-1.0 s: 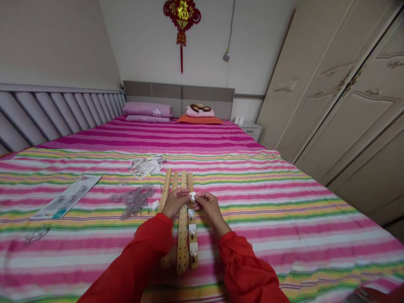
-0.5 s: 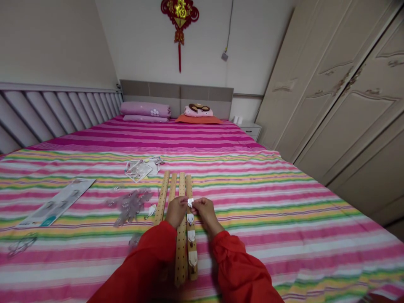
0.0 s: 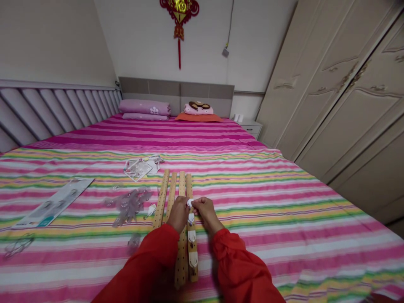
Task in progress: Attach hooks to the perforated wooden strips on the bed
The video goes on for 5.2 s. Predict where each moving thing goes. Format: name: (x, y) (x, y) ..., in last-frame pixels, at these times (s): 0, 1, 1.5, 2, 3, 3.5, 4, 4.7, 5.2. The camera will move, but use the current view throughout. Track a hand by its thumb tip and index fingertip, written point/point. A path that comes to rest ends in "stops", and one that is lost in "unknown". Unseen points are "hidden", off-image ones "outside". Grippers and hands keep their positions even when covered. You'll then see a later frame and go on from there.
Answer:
white adhesive hook: (151, 209) (151, 209) (151, 209) (151, 209) (145, 210) (170, 211) (188, 214) (190, 191) (190, 192)
left hand: (184, 206)/(191, 201) (186, 208)/(191, 202) (184, 211)/(190, 199) (145, 216)/(148, 213) (143, 208)/(139, 208) (164, 211)/(162, 209) (189, 215)/(188, 214) (190, 196)/(191, 191) (184, 194)/(190, 190)
right hand: (192, 202)/(195, 203) (191, 203)/(196, 204) (191, 201)/(196, 206) (197, 202)/(198, 207) (199, 205)/(200, 209) (179, 215)/(180, 214) (190, 209)/(192, 208) (191, 192)/(194, 192) unknown

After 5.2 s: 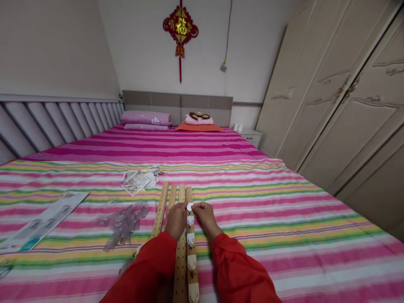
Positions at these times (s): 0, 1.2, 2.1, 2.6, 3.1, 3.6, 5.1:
white adhesive hook: (190, 207) (191, 209) (190, 208) (191, 229) stops
white adhesive hook: (141, 250) (141, 250) (141, 250) (141, 250) (141, 250) (141, 250) (170, 254)
perforated wooden strip: (191, 247) (191, 247) (191, 247) (191, 247) (192, 245) (193, 254) (193, 266)
left hand: (184, 210)/(190, 205) (184, 216)/(190, 205) (184, 216)/(190, 206) (175, 265)/(185, 255) (181, 266)/(190, 246) (182, 280)/(192, 261) (169, 264)/(169, 246)

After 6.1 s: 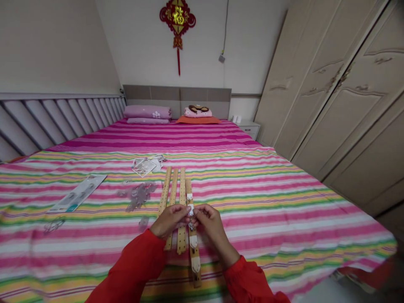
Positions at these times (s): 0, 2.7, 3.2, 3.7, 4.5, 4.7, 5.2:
white adhesive hook: (191, 211) (189, 189) stops
clear adhesive hook: (144, 223) (144, 223) (144, 223) (144, 223) (143, 224) (147, 223) (170, 217)
left hand: (192, 209)/(189, 213) (188, 191)/(189, 187) (188, 192)/(189, 189) unknown

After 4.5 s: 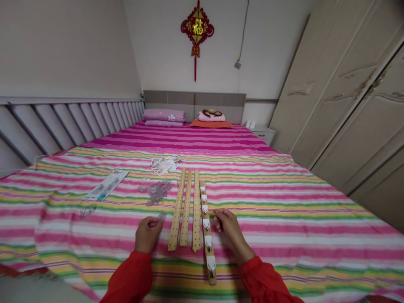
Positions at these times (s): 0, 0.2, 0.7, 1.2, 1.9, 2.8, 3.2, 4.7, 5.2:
clear adhesive hook: (161, 218) (165, 217) (188, 214) (195, 219) (198, 208) (204, 188) (204, 181) stops
left hand: (165, 219)/(159, 222) (165, 219)/(159, 222) (182, 220)/(181, 215) (188, 223)/(191, 215) (198, 207)/(198, 208) (204, 185)/(200, 183) (198, 183)/(199, 181) (197, 191)/(204, 184) (197, 189)/(203, 184)
right hand: (214, 209)/(216, 214) (208, 210)/(209, 216) (197, 218)/(194, 210) (198, 219)/(199, 205) (205, 207)/(204, 214) (207, 187)/(208, 189) (207, 181)/(209, 182) (205, 184)/(207, 185) (205, 181)/(201, 182)

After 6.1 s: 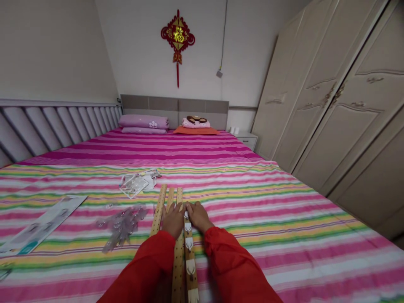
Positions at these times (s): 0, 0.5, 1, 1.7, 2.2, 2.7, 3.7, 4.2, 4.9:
clear adhesive hook: (186, 207) (186, 206) (243, 191) stops
perforated wooden strip: (190, 254) (190, 254) (190, 254) (191, 258) (195, 256) (198, 254) (260, 230) stops
left hand: (180, 215)/(187, 207) (180, 216)/(187, 208) (177, 217)/(186, 207) (137, 252)/(142, 242) (133, 258)/(136, 252) (133, 259)/(137, 253) (134, 260)/(137, 253) (133, 263)/(138, 257) (133, 264)/(139, 258)
right hand: (188, 204)/(186, 205) (190, 211)/(187, 213) (202, 234)/(197, 231) outside unknown

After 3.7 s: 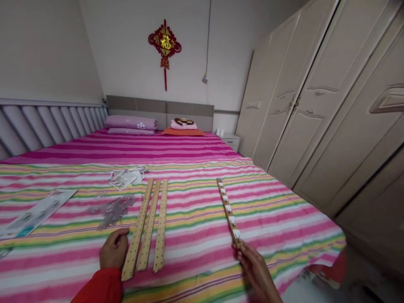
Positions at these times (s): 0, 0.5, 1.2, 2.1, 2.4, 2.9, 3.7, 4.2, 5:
perforated wooden strip: (162, 221) (162, 221) (161, 221) (170, 223) (170, 223) (171, 221) (168, 224) stops
clear adhesive hook: hidden hidden hidden hidden hidden (139, 196) (156, 241) (167, 253) (171, 260)
left hand: (124, 236)/(127, 232) (123, 237)/(128, 234) (124, 238)/(129, 235) (125, 233)/(128, 231) (140, 202)/(140, 200) (141, 197)/(141, 195) (155, 241)/(155, 239) (165, 255)/(164, 258) (168, 261)/(167, 263)
right hand: (240, 245)/(237, 240) (197, 269)/(199, 273) (155, 258)/(165, 233) (169, 257)/(178, 237) (178, 253)/(180, 241) (175, 255)/(177, 245) (181, 249)/(176, 252) (172, 251)/(172, 254) (175, 255)/(176, 259)

